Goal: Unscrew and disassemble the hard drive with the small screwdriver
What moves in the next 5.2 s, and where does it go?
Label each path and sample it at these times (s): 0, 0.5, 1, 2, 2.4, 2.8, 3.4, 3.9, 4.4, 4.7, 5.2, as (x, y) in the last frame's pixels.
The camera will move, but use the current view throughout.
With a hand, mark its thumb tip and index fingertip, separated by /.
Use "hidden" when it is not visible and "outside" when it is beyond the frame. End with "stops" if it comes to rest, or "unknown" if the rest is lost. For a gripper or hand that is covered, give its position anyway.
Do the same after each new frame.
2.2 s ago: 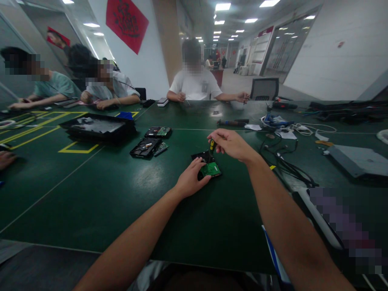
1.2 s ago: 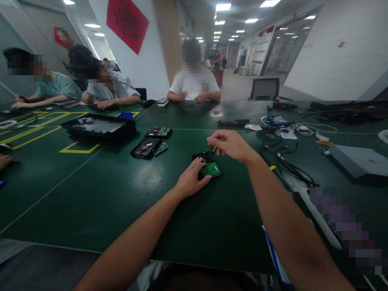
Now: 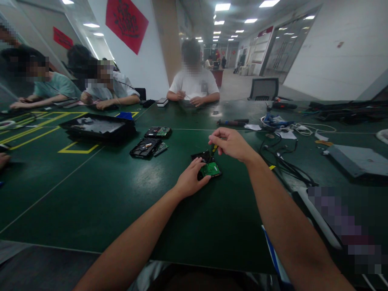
right hand: (209, 137)/(212, 141) (209, 138)/(212, 142) (209, 139)/(213, 143) (210, 135)/(208, 142) (209, 141)/(212, 143) (209, 137)/(207, 142) (209, 136)/(207, 143) (207, 141)/(210, 145) (207, 142)/(212, 143) (208, 146)/(211, 143) (214, 146)/(210, 140)

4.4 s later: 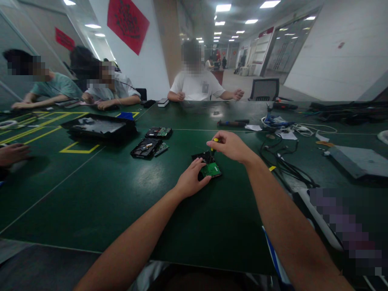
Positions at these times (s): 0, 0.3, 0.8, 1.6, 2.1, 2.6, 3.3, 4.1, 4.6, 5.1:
small yellow and black screwdriver: (213, 149) (214, 147) hidden hidden (214, 148) (217, 138) (225, 165) (220, 159) stops
right hand: (207, 142)/(213, 144) (209, 146)/(211, 143) (214, 147)/(211, 140) (213, 147)/(211, 141) (211, 147)/(208, 140) (218, 134)/(220, 127) (224, 151)/(222, 148) (219, 148)/(215, 145) (209, 149)/(208, 148) (213, 150)/(213, 151)

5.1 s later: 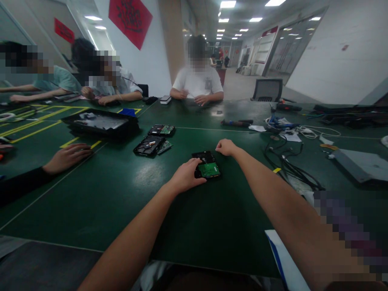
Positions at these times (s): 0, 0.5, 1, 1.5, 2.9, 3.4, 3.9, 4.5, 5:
small yellow and black screwdriver: (237, 161) (237, 161) (237, 161) (237, 161) (237, 161) (237, 161) (237, 161) (242, 166) (248, 174)
left hand: (205, 179)/(203, 161) (206, 179)/(204, 161) (203, 166)/(201, 159) (203, 167)/(204, 161) (205, 169)/(205, 164) (205, 169)/(205, 164) (208, 172)/(206, 162) (213, 176)/(207, 162) (212, 177)/(208, 162)
right hand: (217, 150)/(217, 151) (223, 147)/(223, 147) (228, 150)/(225, 147) (221, 150)/(223, 150) (218, 148)/(218, 148) (223, 148)/(222, 149) (224, 148)/(224, 150) (224, 155)/(225, 154) (220, 158)/(220, 156)

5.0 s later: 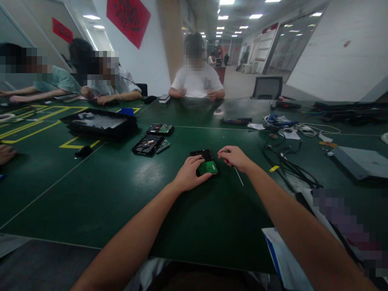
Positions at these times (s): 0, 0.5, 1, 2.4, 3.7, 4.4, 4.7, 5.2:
small yellow and black screwdriver: (234, 167) (234, 171) (234, 173) (230, 161) (226, 146) stops
right hand: (218, 156)/(218, 154) (218, 160)/(218, 158) (216, 159)/(217, 158) (227, 148)/(225, 142) (221, 147)/(229, 131) stops

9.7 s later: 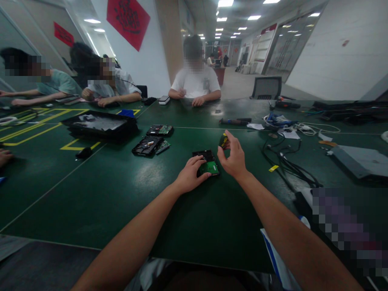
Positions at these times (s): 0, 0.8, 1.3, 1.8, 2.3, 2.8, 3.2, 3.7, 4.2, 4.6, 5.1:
right hand: (220, 148)/(225, 130) (220, 148)/(226, 131) (221, 148)/(227, 130) (220, 148)/(227, 131) (220, 148)/(225, 132) (220, 148)/(227, 131) (220, 148)/(227, 131) (220, 148)/(226, 132) (220, 149)/(225, 132) (223, 141)/(219, 132) (222, 139)/(221, 136)

